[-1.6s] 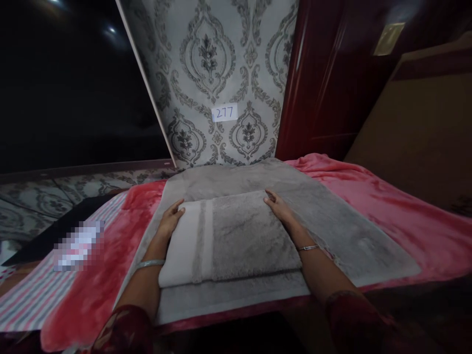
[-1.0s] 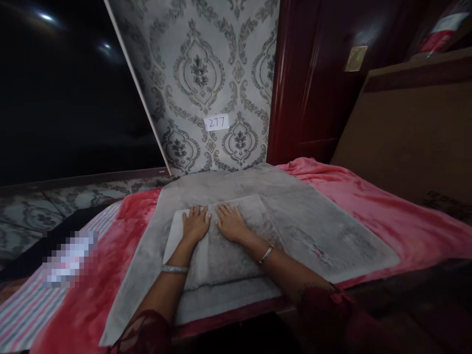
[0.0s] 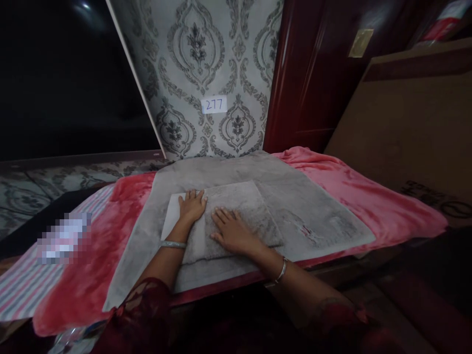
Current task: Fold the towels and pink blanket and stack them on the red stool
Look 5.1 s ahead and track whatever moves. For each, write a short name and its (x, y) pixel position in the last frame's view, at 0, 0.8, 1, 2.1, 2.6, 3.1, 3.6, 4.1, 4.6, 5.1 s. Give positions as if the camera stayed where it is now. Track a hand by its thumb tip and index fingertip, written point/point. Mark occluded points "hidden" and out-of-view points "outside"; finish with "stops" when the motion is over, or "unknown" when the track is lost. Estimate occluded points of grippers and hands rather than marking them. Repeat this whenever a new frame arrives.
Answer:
small gray towel with striped border: (218, 214) (218, 214) (218, 214) (220, 221) (219, 225) (219, 227) (236, 217) (240, 226) (240, 220) (241, 217)
left hand: (205, 198)/(202, 191) (205, 203)/(204, 195) (211, 228)/(209, 213) (170, 221)/(167, 223) (171, 223)/(167, 221) (171, 227)/(165, 220) (164, 242)/(166, 232) (189, 219)/(182, 214) unknown
right hand: (211, 231)/(212, 213) (250, 229)/(249, 211) (223, 248)/(221, 225) (258, 208)/(261, 197) (255, 204)/(252, 200) (255, 206)/(253, 196) (265, 191)/(263, 176) (275, 204)/(271, 198) (275, 194)/(273, 182) (263, 183)/(261, 175)

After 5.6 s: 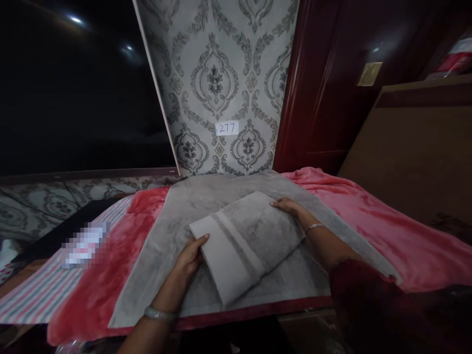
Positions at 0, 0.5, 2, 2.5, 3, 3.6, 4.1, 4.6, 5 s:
small gray towel with striped border: (247, 239) (239, 227) (242, 229) (247, 232) (245, 226) (231, 221) (235, 229) stops
left hand: (212, 234)/(212, 232) (200, 243)/(201, 232) unknown
right hand: (268, 204)/(272, 207) (260, 182)/(259, 179) (268, 224)/(270, 212) (275, 225)/(273, 215) (273, 215)/(271, 202) (258, 216)/(261, 208) (261, 227)/(265, 211) (264, 228)/(265, 214) (235, 217)/(232, 206)

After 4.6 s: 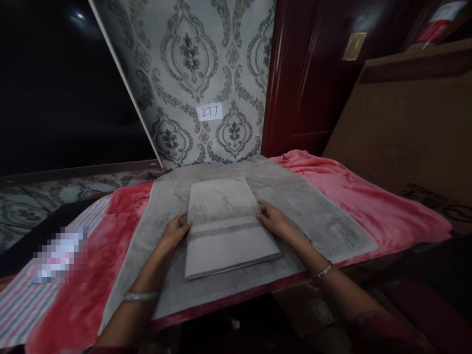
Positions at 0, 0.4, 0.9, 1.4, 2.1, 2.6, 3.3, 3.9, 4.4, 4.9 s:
left hand: (192, 220)/(188, 210) (220, 206)/(218, 195) unknown
right hand: (255, 215)/(254, 201) (225, 208)/(222, 196) (238, 188)/(237, 180) (222, 196)/(217, 189) (210, 204)/(201, 199) (209, 190)/(204, 182) (196, 193)/(191, 185) (235, 193)/(234, 184) (257, 204)/(256, 195) (253, 206)/(254, 197)

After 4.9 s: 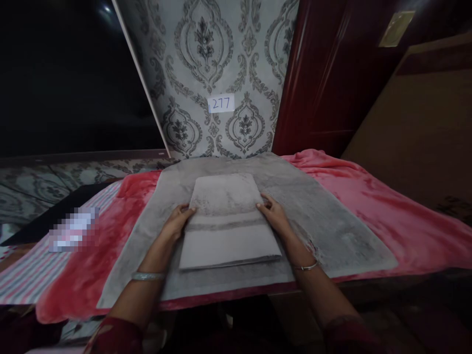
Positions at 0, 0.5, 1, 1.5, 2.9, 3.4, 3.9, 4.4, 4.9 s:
small gray towel with striped border: (228, 215) (227, 217) (223, 212) (268, 199) hidden hidden hidden hidden hidden
left hand: (198, 208)/(194, 205) (204, 202)/(204, 203) unknown
right hand: (257, 204)/(260, 195) (257, 203)/(251, 195) (252, 201)/(256, 182) (334, 207)/(333, 177) unknown

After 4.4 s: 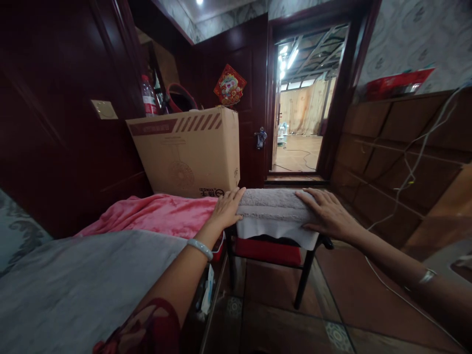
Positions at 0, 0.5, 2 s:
small gray towel with striped border: (274, 208) (279, 221) hidden
left hand: (240, 218)/(245, 189) (202, 255)/(207, 220) unknown
right hand: (302, 220)/(297, 192) (257, 209)/(252, 185) outside

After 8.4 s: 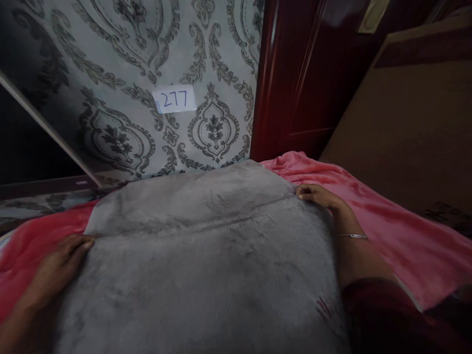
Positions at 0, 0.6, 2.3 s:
large gray towel: (203, 256) (204, 257) (218, 255)
left hand: (91, 241)/(95, 243) (99, 244)/(101, 246) (99, 265)/(102, 260)

